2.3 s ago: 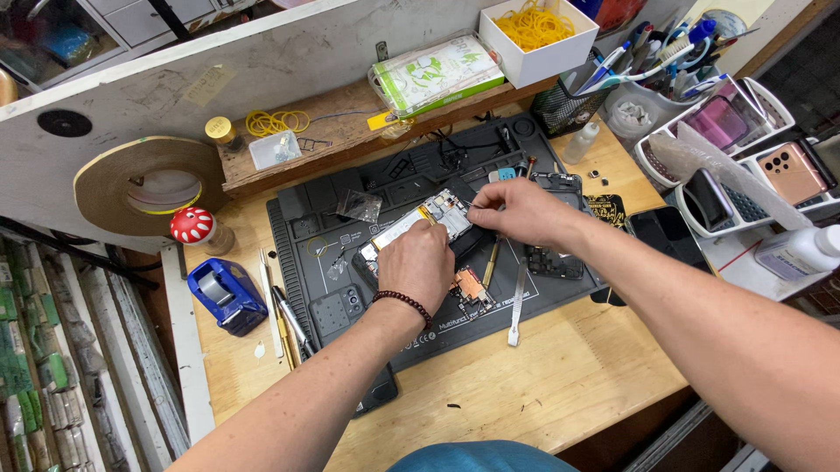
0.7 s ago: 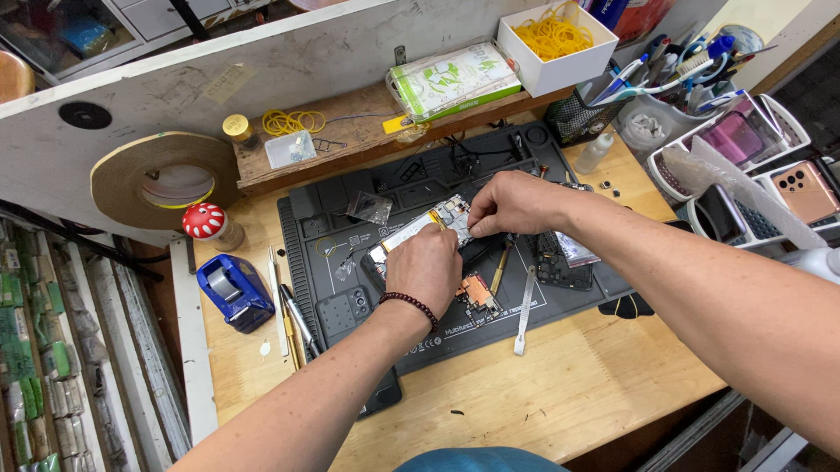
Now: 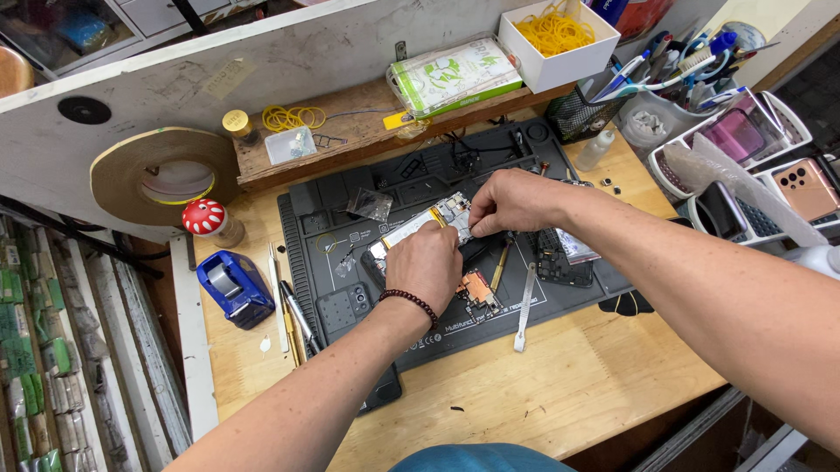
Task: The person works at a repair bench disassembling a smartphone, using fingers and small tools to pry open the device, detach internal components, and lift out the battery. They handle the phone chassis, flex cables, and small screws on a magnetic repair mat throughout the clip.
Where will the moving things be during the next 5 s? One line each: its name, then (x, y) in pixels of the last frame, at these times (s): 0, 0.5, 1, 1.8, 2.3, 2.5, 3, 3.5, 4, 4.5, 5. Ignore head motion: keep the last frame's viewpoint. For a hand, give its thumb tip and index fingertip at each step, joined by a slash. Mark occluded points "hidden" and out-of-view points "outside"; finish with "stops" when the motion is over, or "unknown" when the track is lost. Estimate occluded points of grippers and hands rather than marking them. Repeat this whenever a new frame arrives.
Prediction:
opened smartphone chassis with battery: (421, 235) (421, 234) (421, 233) (429, 233) (430, 233) (432, 234) (430, 250) (443, 230) (441, 243) stops
left hand: (451, 250)/(449, 251) (451, 250)/(449, 251) (450, 250)/(449, 250) (440, 229)/(434, 208) (444, 235)/(433, 207) (442, 248)/(431, 211) (439, 235)/(422, 229) (430, 228)/(424, 217) (402, 225)/(395, 221) (405, 235)/(401, 225) (414, 223)/(412, 207)
right hand: (479, 235)/(475, 229) (475, 242)/(468, 227) (474, 240)/(468, 234) (478, 246)/(472, 239) (479, 240)/(475, 230) (489, 233)/(492, 222) (504, 254)/(515, 232) (475, 222)/(476, 217) (473, 232)/(466, 224) (441, 218)/(445, 208) (441, 217)/(444, 214)

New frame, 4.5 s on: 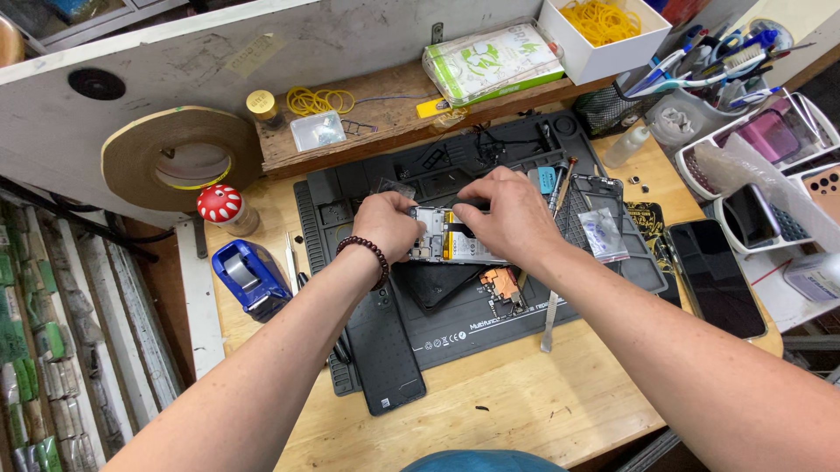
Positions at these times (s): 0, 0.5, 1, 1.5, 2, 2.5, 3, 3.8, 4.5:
left hand: (422, 227)/(417, 217) (432, 216)/(429, 199) (431, 214)/(429, 199) (438, 217)/(436, 213) stops
right hand: (463, 212)/(466, 201) (461, 211)/(464, 207) (457, 196)/(459, 186) (457, 206)/(455, 185) stops

